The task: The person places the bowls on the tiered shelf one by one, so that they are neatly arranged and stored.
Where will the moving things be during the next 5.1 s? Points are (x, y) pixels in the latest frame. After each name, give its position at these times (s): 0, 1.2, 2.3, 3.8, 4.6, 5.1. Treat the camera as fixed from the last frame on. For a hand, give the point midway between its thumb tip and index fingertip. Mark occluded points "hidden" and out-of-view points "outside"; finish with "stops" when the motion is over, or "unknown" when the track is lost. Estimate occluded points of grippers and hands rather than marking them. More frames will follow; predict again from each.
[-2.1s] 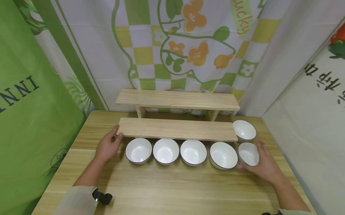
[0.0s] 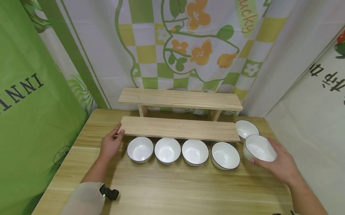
white bowl with dark rim: (260, 149) (245, 139) (232, 133) (217, 126) (209, 122) (204, 120)
right hand: (261, 147) (246, 136) (232, 131) (219, 124) (210, 119) (205, 117)

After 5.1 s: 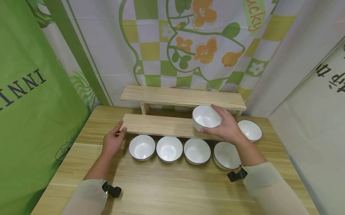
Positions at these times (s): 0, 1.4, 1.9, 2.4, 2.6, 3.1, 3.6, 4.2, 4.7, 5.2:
white bowl with dark rim: (207, 119) (191, 110) (185, 107) (179, 103) (177, 102) (170, 98) (163, 95) (157, 90) (154, 88) (154, 88)
right hand: (208, 116) (193, 108) (187, 105) (181, 101) (179, 100) (173, 97) (167, 94) (162, 89) (159, 87) (160, 86)

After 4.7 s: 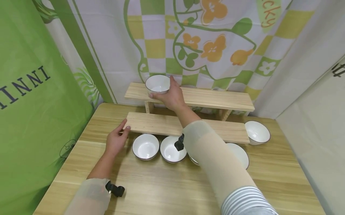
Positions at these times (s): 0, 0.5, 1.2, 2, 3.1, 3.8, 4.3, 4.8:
right hand: (164, 85) (166, 85) (179, 87) (209, 103) (244, 150) (241, 158) stops

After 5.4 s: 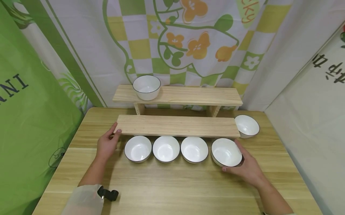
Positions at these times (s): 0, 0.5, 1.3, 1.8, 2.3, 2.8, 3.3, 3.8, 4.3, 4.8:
white bowl with dark rim: (226, 153) (227, 150) (224, 143) (220, 140) (212, 135) (204, 127) (198, 120) (191, 111) (187, 104) (184, 99)
right hand: (231, 152) (231, 149) (229, 142) (225, 139) (217, 133) (210, 126) (203, 118) (197, 110) (193, 103) (188, 98)

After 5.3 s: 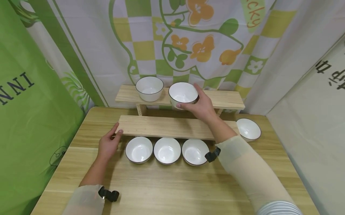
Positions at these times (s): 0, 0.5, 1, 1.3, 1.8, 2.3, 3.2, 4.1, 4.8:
right hand: (189, 94) (187, 90) (187, 88) (189, 90) (195, 92) (202, 95) (210, 105) (218, 115) (226, 117)

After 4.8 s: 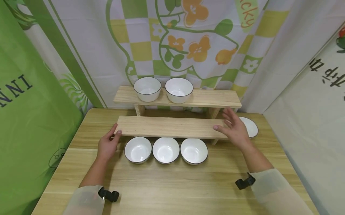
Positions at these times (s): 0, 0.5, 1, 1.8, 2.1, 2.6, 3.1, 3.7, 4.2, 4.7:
right hand: (223, 116) (229, 118) (235, 120) (244, 122) (247, 123) (249, 125) (249, 127) (249, 127) (252, 127) (256, 125)

